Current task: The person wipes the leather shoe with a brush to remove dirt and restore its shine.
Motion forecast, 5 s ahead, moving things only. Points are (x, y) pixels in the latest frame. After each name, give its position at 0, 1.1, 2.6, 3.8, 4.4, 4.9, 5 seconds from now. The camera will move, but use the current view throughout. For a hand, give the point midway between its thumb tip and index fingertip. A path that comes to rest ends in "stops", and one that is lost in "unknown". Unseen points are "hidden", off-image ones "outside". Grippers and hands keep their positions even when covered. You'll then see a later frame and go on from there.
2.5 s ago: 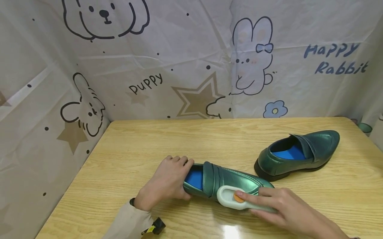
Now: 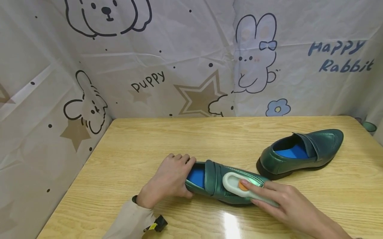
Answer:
pale green brush with orange button: (244, 187) (242, 199) (230, 167) (232, 198) (231, 184) (226, 168) (225, 165)
shiny green leather loafer: (218, 181) (219, 180) (217, 182) (221, 178) (211, 185) (218, 185) (218, 185)
right hand: (242, 189) (242, 198) (227, 168) (231, 197) (229, 183) (223, 168) (221, 166)

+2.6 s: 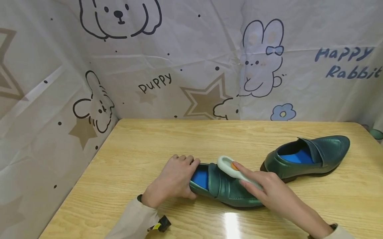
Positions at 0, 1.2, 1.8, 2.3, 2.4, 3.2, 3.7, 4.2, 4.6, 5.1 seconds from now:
pale green brush with orange button: (235, 169) (236, 200) (235, 186) (231, 170) (230, 168) (222, 197) (225, 171) (225, 189) (230, 173) (228, 169)
shiny green leather loafer: (221, 185) (225, 180) (215, 187) (222, 187) (222, 187) (221, 179) (220, 188) (221, 175) (222, 188) (221, 187)
right hand: (232, 170) (236, 199) (233, 185) (228, 170) (226, 168) (222, 195) (223, 173) (225, 187) (227, 175) (224, 171)

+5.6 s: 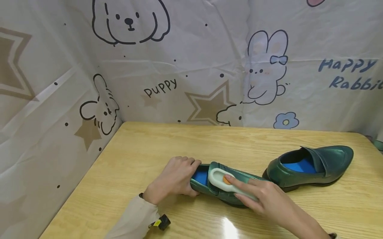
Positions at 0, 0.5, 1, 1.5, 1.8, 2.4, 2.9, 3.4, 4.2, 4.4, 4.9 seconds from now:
pale green brush with orange button: (228, 181) (225, 177) (227, 196) (225, 196) (223, 214) (222, 189) (203, 183) (188, 184) (191, 188) (185, 214) (188, 205)
shiny green leather loafer: (221, 188) (218, 193) (224, 179) (221, 180) (222, 190) (220, 203) (214, 203) (204, 205) (204, 205) (222, 192) (221, 190)
left hand: (195, 177) (193, 184) (193, 194) (186, 182) (181, 181) (181, 176) (185, 184) (182, 192) stops
right hand: (225, 183) (223, 180) (227, 199) (226, 201) (226, 213) (225, 193) (203, 185) (188, 185) (191, 195) (187, 212) (190, 206)

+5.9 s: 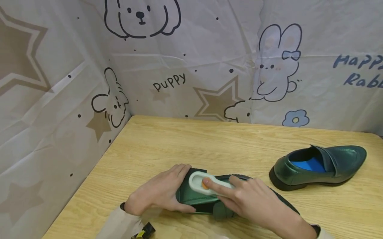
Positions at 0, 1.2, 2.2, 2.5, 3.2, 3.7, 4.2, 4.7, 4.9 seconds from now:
pale green brush with orange button: (206, 185) (198, 186) (211, 183) (205, 197) (208, 193) (204, 202) (210, 193) (217, 186) (215, 195)
shiny green leather loafer: (217, 202) (213, 202) (219, 201) (230, 187) (231, 185) (229, 188) (229, 185) (221, 202) (229, 185)
right hand: (207, 189) (198, 189) (211, 188) (207, 200) (208, 195) (205, 202) (211, 196) (216, 190) (215, 197)

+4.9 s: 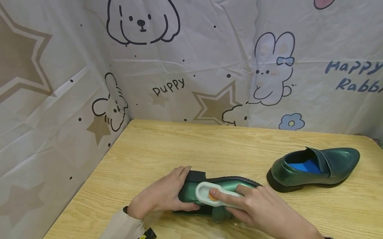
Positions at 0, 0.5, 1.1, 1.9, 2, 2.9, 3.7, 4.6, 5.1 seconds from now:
pale green brush with orange button: (214, 195) (218, 189) (218, 200) (226, 185) (228, 182) (227, 186) (222, 197) (223, 196) (237, 175)
shiny green leather loafer: (227, 186) (221, 204) (229, 188) hidden hidden (223, 202) (230, 186) (229, 186) (226, 196)
right hand: (214, 198) (219, 192) (219, 204) (225, 189) (226, 186) (226, 190) (222, 200) (224, 197) (233, 182)

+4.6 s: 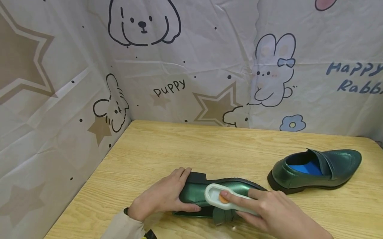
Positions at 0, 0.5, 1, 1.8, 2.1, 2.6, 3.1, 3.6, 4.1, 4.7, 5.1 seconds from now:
pale green brush with orange button: (224, 197) (237, 177) (228, 196) (233, 189) (230, 194) (238, 177) (238, 177) (233, 190) (238, 181) (236, 187) (240, 178)
shiny green leather loafer: (230, 187) (226, 198) (225, 208) (223, 203) (224, 207) (225, 202) (226, 198) (224, 204) (226, 200) (225, 202) (226, 199)
right hand: (225, 199) (233, 183) (229, 198) (234, 193) (230, 196) (239, 183) (238, 182) (233, 192) (239, 188) (237, 190) (240, 182)

